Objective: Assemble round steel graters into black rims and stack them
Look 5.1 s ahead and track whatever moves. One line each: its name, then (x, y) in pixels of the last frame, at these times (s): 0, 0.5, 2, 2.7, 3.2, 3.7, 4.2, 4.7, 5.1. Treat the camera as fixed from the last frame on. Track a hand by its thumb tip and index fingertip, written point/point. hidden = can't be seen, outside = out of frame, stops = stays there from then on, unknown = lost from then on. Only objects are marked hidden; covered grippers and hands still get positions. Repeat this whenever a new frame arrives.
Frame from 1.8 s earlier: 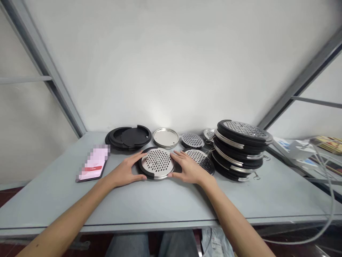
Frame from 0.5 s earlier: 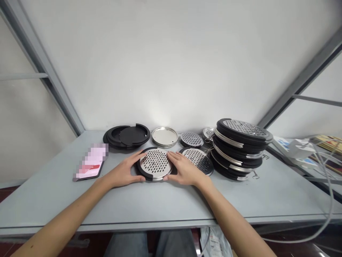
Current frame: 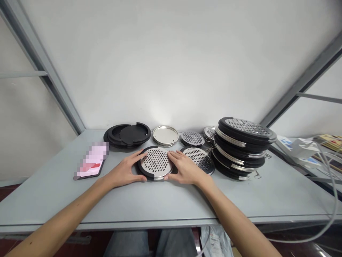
perforated steel grater in black rim: (156, 163) (155, 163) (155, 153) (153, 157) (157, 156) (154, 157) (156, 157) (153, 158) (190, 155)
left hand: (146, 180)/(147, 152) (146, 181)/(146, 148) (139, 158)/(145, 151) (144, 164)/(145, 149) (145, 163)/(146, 156) (143, 162)/(144, 156) (141, 163)/(146, 158) (137, 158)/(140, 148) (139, 158)/(144, 151)
right hand: (164, 180)/(164, 154) (162, 183)/(165, 157) (171, 157)/(170, 146) (169, 160)/(166, 149) (172, 157)/(169, 147) (170, 161)/(166, 149) (167, 171)/(165, 148) (171, 163)/(164, 153) (199, 171)/(190, 165)

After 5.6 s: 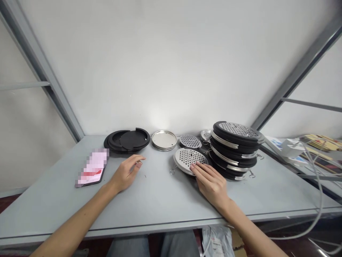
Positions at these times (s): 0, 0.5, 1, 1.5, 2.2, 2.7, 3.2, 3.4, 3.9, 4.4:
shallow round steel tray: (164, 139) (164, 139) (164, 139) (164, 139) (164, 139) (164, 138) (163, 135) (164, 141) (154, 169) (154, 168)
left hand: (140, 163)/(145, 160) (141, 163)/(145, 161) (144, 166)/(147, 166) (145, 168)/(148, 169) (146, 168)/(148, 163) (143, 165)/(145, 163) (142, 164)/(144, 163) (141, 163)/(143, 157) (147, 172)/(150, 167) (147, 174)/(150, 169)
right hand: (200, 174)/(189, 167) (196, 176)/(193, 165) (194, 174)/(190, 166) (194, 174)/(191, 164) (180, 151)/(177, 150) (166, 149)/(164, 149) (169, 134)/(166, 135) (178, 135)/(173, 136) (163, 165)/(159, 165) (178, 163)/(174, 158)

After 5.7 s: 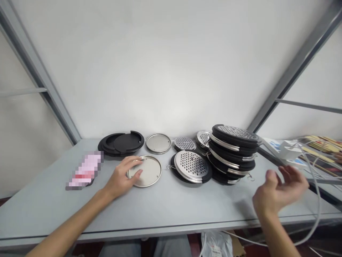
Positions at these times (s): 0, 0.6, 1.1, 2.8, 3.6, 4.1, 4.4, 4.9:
perforated steel grater in black rim: (192, 165) (190, 163) (186, 161) (186, 161) (199, 164) stops
perforated steel grater in black rim: (191, 181) (191, 181) (191, 181) (191, 181) (200, 181) (203, 182) (196, 181) (196, 181)
shallow round steel tray: (145, 171) (144, 171) (144, 171) (144, 171) (144, 171) (144, 171) (145, 172) (152, 169)
stack of black-rimmed graters: (232, 153) (232, 152) (234, 152) (245, 152) stops
left hand: (142, 172)/(145, 165) (207, 183)/(194, 157) (239, 199)/(221, 169) (234, 195)/(236, 179) (201, 183)/(183, 157) (197, 181)/(188, 158) (146, 160)/(149, 158) (147, 182)/(148, 161)
right hand: (265, 170)/(287, 165) (251, 152)/(239, 154) (252, 154)/(240, 156) (282, 156)/(268, 155) (210, 165)/(206, 157) (204, 160)/(199, 155) (157, 170)/(153, 163) (162, 162)/(159, 160)

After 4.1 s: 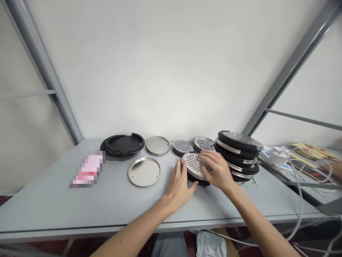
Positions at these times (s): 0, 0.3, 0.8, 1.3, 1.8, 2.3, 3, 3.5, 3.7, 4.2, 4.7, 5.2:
perforated steel grater in black rim: (200, 182) (193, 180) stops
shallow round steel tray: (144, 171) (146, 172) (151, 170) (153, 173) (155, 172) (154, 172) (155, 174) stops
toothed steel grater disc: (183, 146) (183, 146) (183, 146) (182, 146) (180, 143) (189, 140) (163, 152) (156, 171) stops
left hand: (194, 182)/(186, 160) (148, 161)/(150, 159) (148, 182)/(148, 162) (147, 187)/(150, 162) (149, 187)/(149, 157) (147, 188)/(149, 157) (145, 188)/(147, 156) (146, 188)/(151, 160) (146, 189)/(151, 161) (147, 186)/(151, 161) (146, 182)/(148, 163) (146, 182)/(150, 170)
right hand: (201, 162)/(196, 157) (158, 170)/(154, 164) (162, 163)/(159, 162) (177, 151)/(178, 147) (177, 146)/(181, 147) (187, 139)/(188, 143) (172, 151)/(168, 149) (167, 176)/(160, 170) (167, 176)/(159, 171) (161, 184)/(159, 177) (165, 182)/(160, 175) (167, 181)/(160, 181)

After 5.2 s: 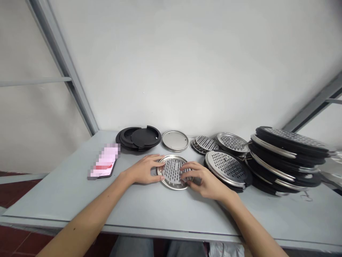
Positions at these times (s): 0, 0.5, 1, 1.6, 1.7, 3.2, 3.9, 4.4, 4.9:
shallow round steel tray: (174, 172) (173, 170) (173, 169) (170, 165) (169, 166) (174, 177) (174, 176) (172, 170) (171, 170)
toothed steel grater disc: (174, 171) (174, 170) (173, 169) (170, 166) (169, 166) (173, 177) (173, 176) (171, 170) (171, 169)
left hand: (163, 180)/(167, 167) (165, 181)/(166, 168) (167, 182)/(165, 162) (159, 167)/(164, 154) (160, 165)/(164, 153) (172, 197)/(174, 161) (173, 197)/(174, 161) (168, 185)/(168, 156) (165, 180)/(167, 157)
right hand: (189, 181)/(181, 181) (186, 174)/(181, 164) (185, 177)/(180, 162) (189, 170)/(182, 163) (188, 170)/(181, 164) (181, 165)/(174, 163) (181, 165)/(174, 163) (180, 165)/(177, 157) (206, 137)/(204, 135)

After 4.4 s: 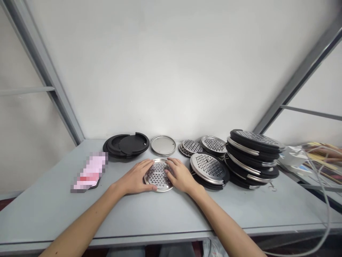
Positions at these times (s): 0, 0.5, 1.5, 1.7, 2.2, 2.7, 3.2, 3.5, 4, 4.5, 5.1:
perforated round steel lid: (214, 144) (214, 144) (208, 141) (200, 132) (166, 153) (161, 169) (158, 173) (159, 172) (159, 174) (159, 173) (161, 167)
left hand: (156, 190)/(156, 162) (153, 185)/(155, 163) (154, 187)/(156, 165) (153, 187)/(157, 165) (155, 176)/(142, 144) (154, 189)/(150, 154) (154, 190)/(153, 162) (153, 190)/(152, 161) (153, 193)/(151, 161) (154, 192)/(152, 162) (148, 170)/(152, 164)
right hand: (167, 169)/(164, 162) (190, 142)/(188, 139) (205, 138)/(207, 137) (208, 133)/(207, 133) (183, 144)/(181, 145) (174, 158)/(169, 155) (164, 193)/(164, 159) (164, 192)/(166, 158) (164, 194)/(166, 159) (163, 198)/(166, 161) (169, 173)/(165, 163)

